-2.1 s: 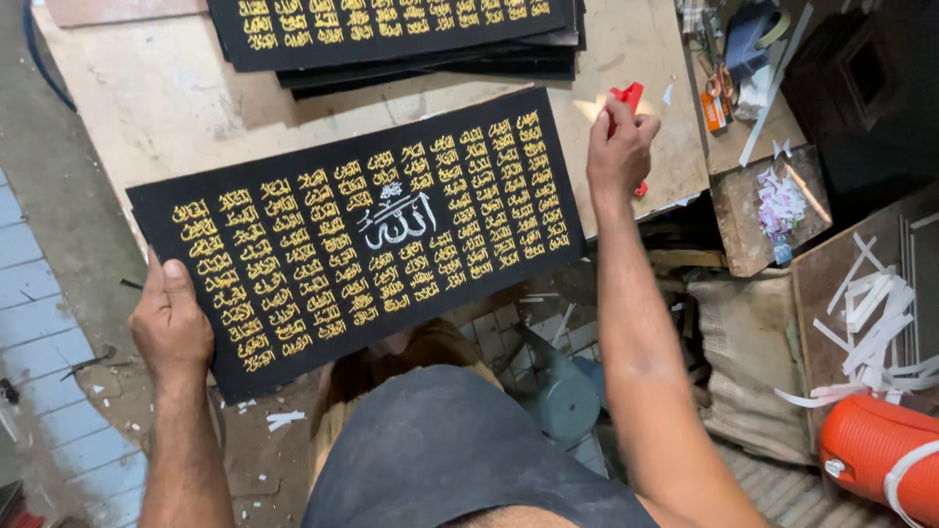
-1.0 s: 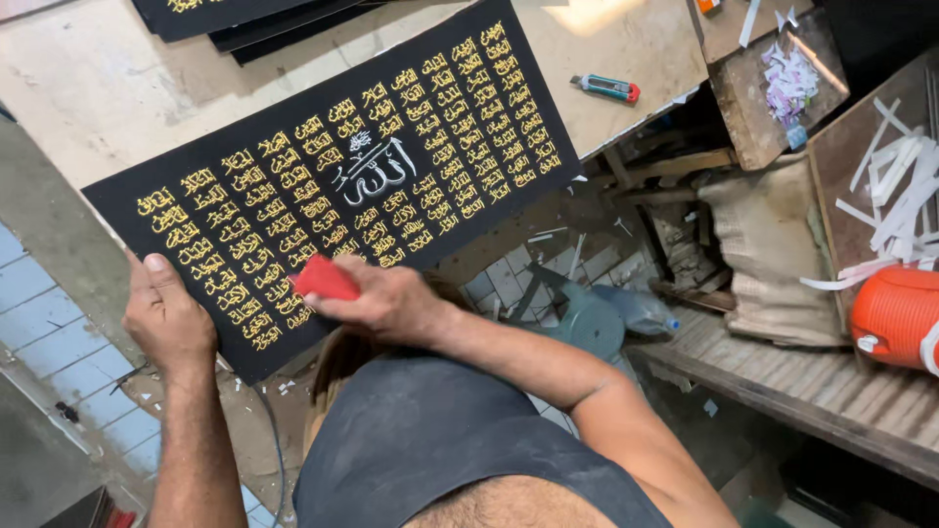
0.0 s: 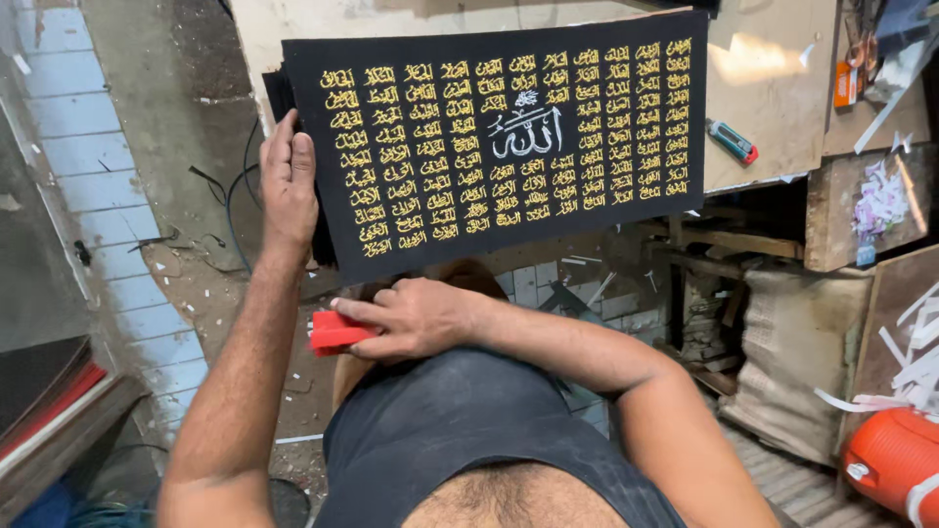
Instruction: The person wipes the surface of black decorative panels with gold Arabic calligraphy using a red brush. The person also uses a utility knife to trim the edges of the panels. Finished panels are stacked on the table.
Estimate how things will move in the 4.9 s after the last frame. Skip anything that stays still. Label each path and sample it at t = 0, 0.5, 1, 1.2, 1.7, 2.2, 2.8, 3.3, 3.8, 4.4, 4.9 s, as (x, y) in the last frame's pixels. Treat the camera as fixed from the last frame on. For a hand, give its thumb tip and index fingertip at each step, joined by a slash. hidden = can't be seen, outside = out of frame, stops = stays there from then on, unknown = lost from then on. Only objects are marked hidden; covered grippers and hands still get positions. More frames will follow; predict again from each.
red brush: (342, 331) (375, 275) (230, 148) (342, 180) (716, 120) (800, 244) (824, 266) (790, 260) (424, 133) (775, 93) (612, 122)
black panel with gold calligraphy: (502, 142) (516, 139) (501, 165) (485, 172) (456, 176) (448, 216) outside outside stops
black panel with gold calligraphy: hidden hidden hidden hidden hidden hidden (509, 195) (509, 195) (509, 173) (494, 166) (497, 160)
left hand: (304, 142)/(292, 112) (342, 287)/(327, 274) (326, 286)/(300, 272) (313, 266)/(294, 260) (301, 279)/(286, 275) (294, 266)/(270, 261) (445, 50)/(394, 20) (316, 129)/(240, 100) (332, 154)/(280, 108) (317, 139)/(280, 91) (334, 140)/(291, 91)
right hand: (382, 347)/(365, 343) (391, 295)/(373, 283) (263, 185)/(212, 169) (387, 202)/(359, 182) (718, 159)/(723, 137) (796, 251)/(807, 241) (817, 270)/(838, 259) (777, 265)/(801, 249) (441, 179)/(434, 137) (737, 92)/(747, 79) (592, 152)/(601, 125)

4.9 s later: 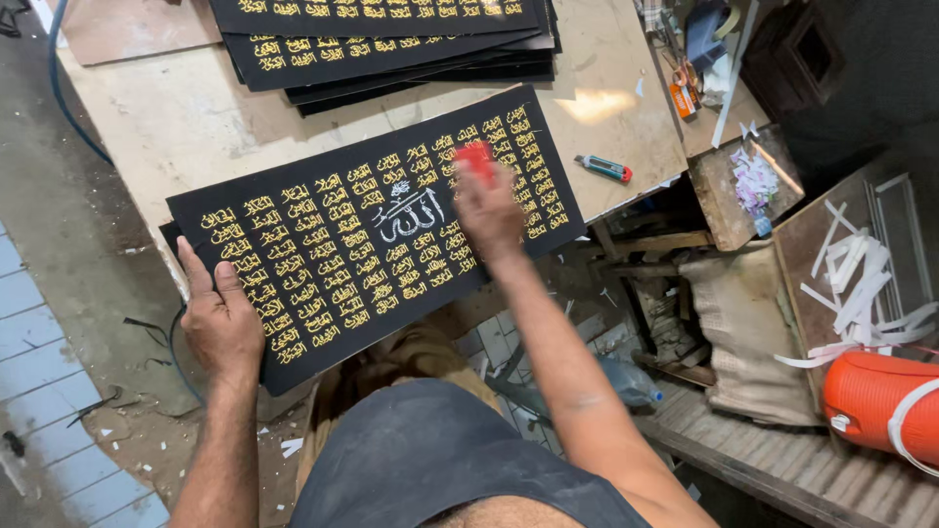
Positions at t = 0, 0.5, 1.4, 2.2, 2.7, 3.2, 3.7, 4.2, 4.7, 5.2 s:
red brush: (474, 163) (374, 276) (626, 192) (463, 239) stops
teal utility knife: (603, 167) (603, 167) (603, 167) (584, 184) (587, 175) (606, 141) (572, 155) (557, 164) (589, 167) (589, 159)
black panel with gold calligraphy: (389, 227) (401, 214) (370, 246) (350, 287) stops
left hand: (225, 266)/(176, 240) (246, 261)/(195, 235) (228, 305)/(171, 284) (537, 162)/(532, 147) (520, 151)/(516, 153) (522, 162)/(517, 158) (518, 159)/(513, 158) (517, 156)/(510, 162) (507, 139)/(502, 147) (513, 138)/(512, 138)
right hand: (462, 194)/(459, 171) (405, 292)/(386, 275) (603, 201)/(606, 185) (585, 196)/(595, 168) (601, 178)/(583, 179) (614, 161)/(603, 136) (585, 171)/(569, 159) (563, 175)/(547, 167) (595, 177)/(579, 168) (596, 170)/(582, 159)

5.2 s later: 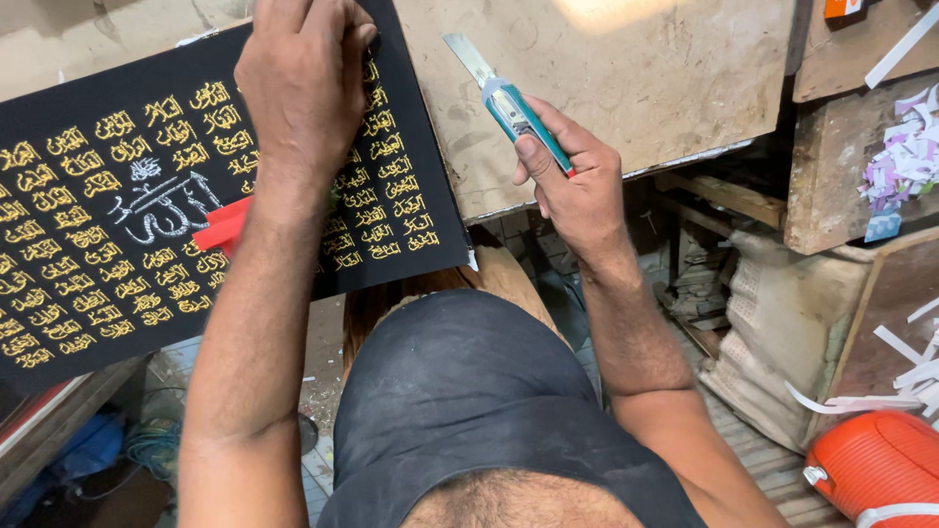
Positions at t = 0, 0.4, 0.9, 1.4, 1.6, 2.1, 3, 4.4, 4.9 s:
red brush: (232, 224) (232, 224) (232, 224) (232, 224) (232, 224) (232, 224) (232, 224) (232, 224) (271, 245)
teal utility knife: (516, 114) (474, 95) (464, 88) (449, 84) (439, 84) (515, 75) (465, 74) (543, 72) (594, 43)
left hand: (362, 31)/(350, 36) (334, 15)/(323, 13) (366, 47)/(350, 47) (356, 44)/(348, 43) (357, 35)/(346, 36) (363, 36)/(357, 24) (352, 49)/(354, 42) outside/(333, 11) (290, 287)/(230, 234)
right hand: (520, 143)/(521, 99) (480, 128)/(481, 76) (470, 121)/(473, 69) (453, 114)/(452, 57) (446, 115)/(443, 61) (515, 100)/(530, 43) (471, 108)/(466, 56) (534, 107)/(550, 46) (519, 160)/(530, 118)

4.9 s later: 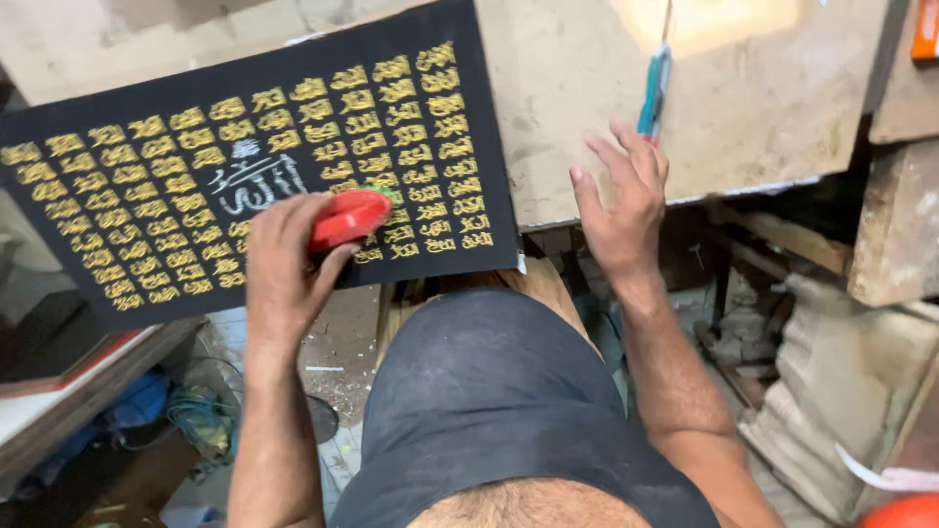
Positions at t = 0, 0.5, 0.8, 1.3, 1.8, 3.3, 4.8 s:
red brush: (348, 220) (499, 252) (549, 247) (127, 282) outside (562, 185) (757, 406)
black panel with gold calligraphy: (257, 183) (257, 183) (265, 173) (206, 165) (128, 174) (262, 144) outside
left hand: (361, 252)/(326, 195) (433, 328)/(362, 246) (159, 298)/(137, 292) (96, 298)/(92, 285) (50, 291)/(21, 271) (70, 224)/(78, 215) outside
right hand: (576, 173)/(592, 136) (471, 294)/(462, 220) (526, 229)/(521, 200) (78, 325)/outside outside (482, 189)/(502, 158) (726, 412)/(764, 407)

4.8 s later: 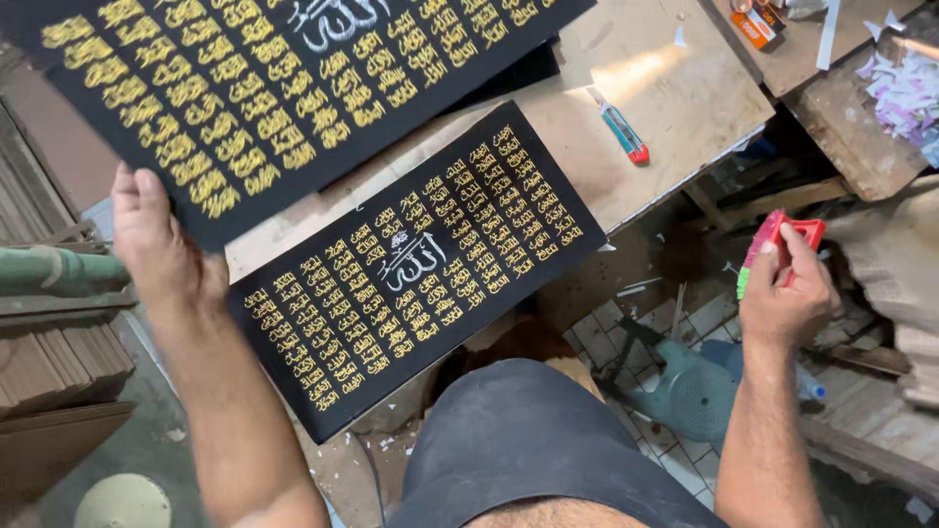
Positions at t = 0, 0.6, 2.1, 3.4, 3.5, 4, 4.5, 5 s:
red brush: (782, 248) (474, 203) (573, 126) (272, 487) (255, 457) (423, 304) (577, 164) (778, 231)
black panel with gold calligraphy: (301, 51) (271, 129) stops
black panel with gold calligraphy: (415, 264) (391, 248) (364, 276) (337, 284) (336, 284) (339, 290) (376, 285) (364, 278)
left hand: (148, 190)/(142, 169) (262, 343)/(225, 332) (252, 364)/(220, 347) (211, 411)/(221, 382) (243, 431)/(234, 413) (260, 447)/(254, 444) (291, 423)/(273, 419) (213, 442)/(199, 428)
right hand: (770, 256)/(783, 236) (469, 233)/(464, 205) (543, 145)/(542, 126) (308, 491)/(282, 498) (291, 476)/(259, 478) (121, 279)/(106, 272) (558, 192)/(559, 178) (764, 232)/(776, 221)

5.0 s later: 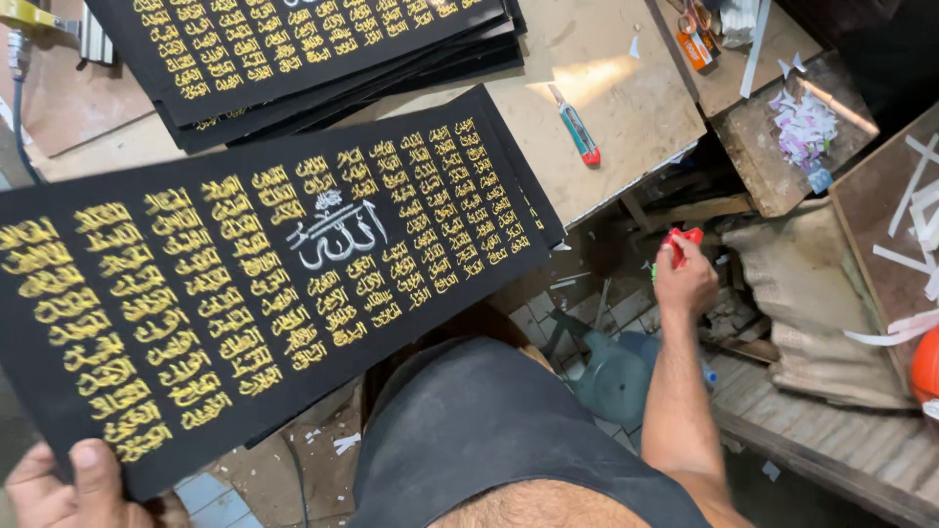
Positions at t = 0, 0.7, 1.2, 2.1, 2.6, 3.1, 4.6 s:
red brush: (681, 245) (657, 204) (135, 287) (288, 268) (614, 214) (252, 222) (64, 204)
black panel with gold calligraphy: (293, 264) (188, 67) (188, 67) (188, 67) (188, 67) (188, 67) hidden
black panel with gold calligraphy: hidden (317, 259) (331, 250) (332, 263) (331, 256) (334, 243) (337, 255)
left hand: (98, 443)/(79, 429) (104, 317)/(52, 326) (151, 358)/(118, 339) (160, 357)/(136, 337) (163, 356)/(140, 338) (157, 345)/(138, 319) (182, 436)/(177, 426)
right hand: (669, 245)/(679, 236) (646, 203)/(655, 189) (160, 322)/(124, 296) (313, 286)/(295, 265) (596, 209)/(605, 193) (284, 237)/(258, 220) (80, 232)/(70, 210)

